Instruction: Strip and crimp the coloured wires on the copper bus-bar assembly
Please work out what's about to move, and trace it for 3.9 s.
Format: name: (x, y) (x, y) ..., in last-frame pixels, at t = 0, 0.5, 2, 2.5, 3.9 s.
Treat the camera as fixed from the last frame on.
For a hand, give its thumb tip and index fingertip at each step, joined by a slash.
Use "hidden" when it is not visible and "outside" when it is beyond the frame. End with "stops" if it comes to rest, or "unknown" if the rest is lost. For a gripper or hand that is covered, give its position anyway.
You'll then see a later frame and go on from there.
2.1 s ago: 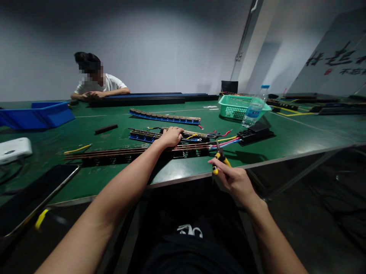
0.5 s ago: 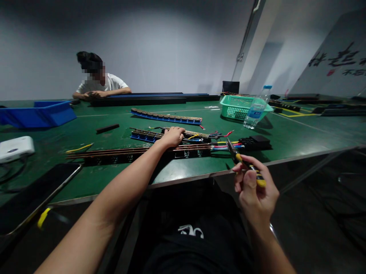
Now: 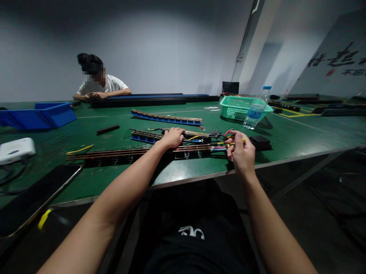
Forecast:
yellow-and-black handled pliers: (232, 142) (224, 141) (200, 139) (194, 147) (197, 145)
right hand: (238, 132)/(230, 133) (218, 137)/(214, 138) (197, 136)/(193, 139) (188, 157)/(184, 157) (206, 145)/(198, 145)

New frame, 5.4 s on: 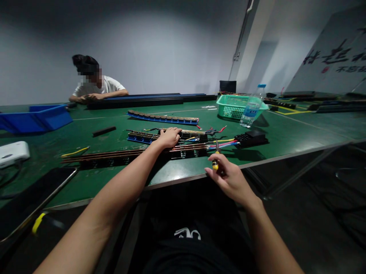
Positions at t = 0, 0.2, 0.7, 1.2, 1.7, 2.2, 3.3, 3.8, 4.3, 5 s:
yellow-and-black handled pliers: (217, 158) (218, 157) (226, 155) (229, 142) (220, 137) (223, 138) (196, 147) (184, 154) (211, 149) (239, 155)
right hand: (208, 169)/(208, 161) (208, 159)/(212, 156) (218, 154)/(218, 152) (234, 135)/(227, 132) (217, 133)/(214, 132) (225, 133)/(222, 129) (199, 150)/(201, 142) (171, 163)/(173, 161) (210, 154)/(221, 138) (246, 157)/(259, 142)

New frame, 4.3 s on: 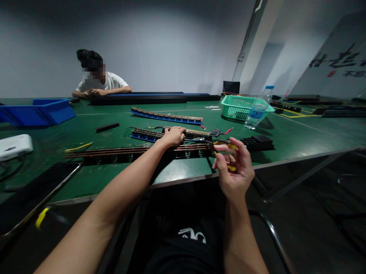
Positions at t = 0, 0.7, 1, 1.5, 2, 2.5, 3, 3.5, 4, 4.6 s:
yellow-and-black handled pliers: (219, 150) (248, 157) (240, 156) (227, 165) (229, 162) (230, 162) (224, 162) (230, 159) (232, 157) (201, 153)
right hand: (218, 155)/(230, 139) (255, 159)/(269, 144) (243, 165)/(254, 149) (223, 174)/(222, 165) (233, 154)/(227, 154) (239, 153)/(228, 152) (218, 163)/(214, 164) (245, 149)/(232, 149) (227, 152)/(226, 149) (221, 153)/(205, 145)

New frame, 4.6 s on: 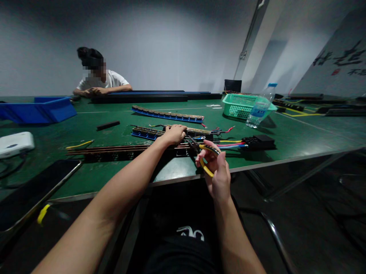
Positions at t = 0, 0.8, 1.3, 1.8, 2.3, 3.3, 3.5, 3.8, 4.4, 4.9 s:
yellow-and-black handled pliers: (202, 151) (201, 144) (201, 148) (204, 141) (200, 136) (194, 146) (200, 145) (228, 142) (238, 142) (230, 143)
right hand: (222, 151)/(206, 143) (206, 146)/(200, 137) (212, 148)/(205, 141) (218, 138)/(211, 129) (206, 127)/(199, 127) (183, 159)/(180, 157) (196, 147)/(193, 145) (242, 143)/(237, 137) (244, 140)/(246, 135) (226, 143)/(226, 139)

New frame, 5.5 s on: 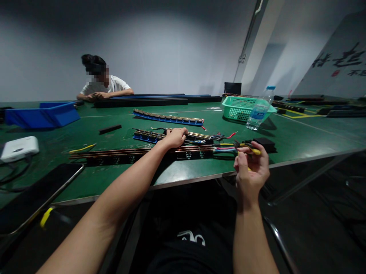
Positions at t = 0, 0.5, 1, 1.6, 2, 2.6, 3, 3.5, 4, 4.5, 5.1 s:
yellow-and-black handled pliers: (244, 148) (254, 156) (233, 162) (226, 160) (231, 161) (236, 158) (229, 157) (200, 150) (189, 154) (231, 147) (223, 142)
black connector block with coloured wires: (263, 145) (263, 145) (263, 145) (263, 136) (261, 142) (259, 145) stops
right hand: (240, 152)/(253, 142) (266, 160)/(278, 143) (238, 177)/(240, 167) (220, 171)/(215, 168) (223, 165)/(225, 161) (254, 151)/(243, 152) (239, 165)/(230, 154) (214, 147)/(205, 136) (177, 167)/(174, 158) (252, 152)/(245, 138) (223, 143)/(218, 138)

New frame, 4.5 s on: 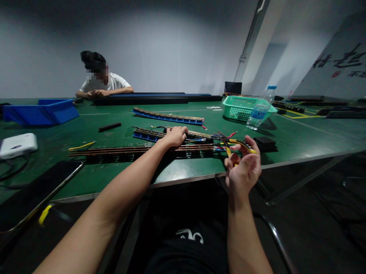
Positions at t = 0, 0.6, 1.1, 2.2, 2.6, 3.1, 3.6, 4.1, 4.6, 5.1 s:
yellow-and-black handled pliers: (232, 146) (224, 142) (226, 142) (251, 157) (245, 159) (230, 159) (222, 158) (221, 160) (234, 159) (227, 160)
black connector block with coloured wires: (264, 144) (264, 144) (264, 144) (264, 144) (264, 144) (264, 144) (262, 140) (263, 141) (258, 148) (260, 144)
right hand: (253, 152)/(246, 138) (223, 142)/(219, 137) (229, 142)/(225, 139) (260, 161)/(274, 148) (260, 170)/(259, 158) (229, 174)/(232, 164) (211, 169)/(210, 162) (209, 168)/(212, 159) (248, 148)/(236, 156) (216, 165)/(215, 155)

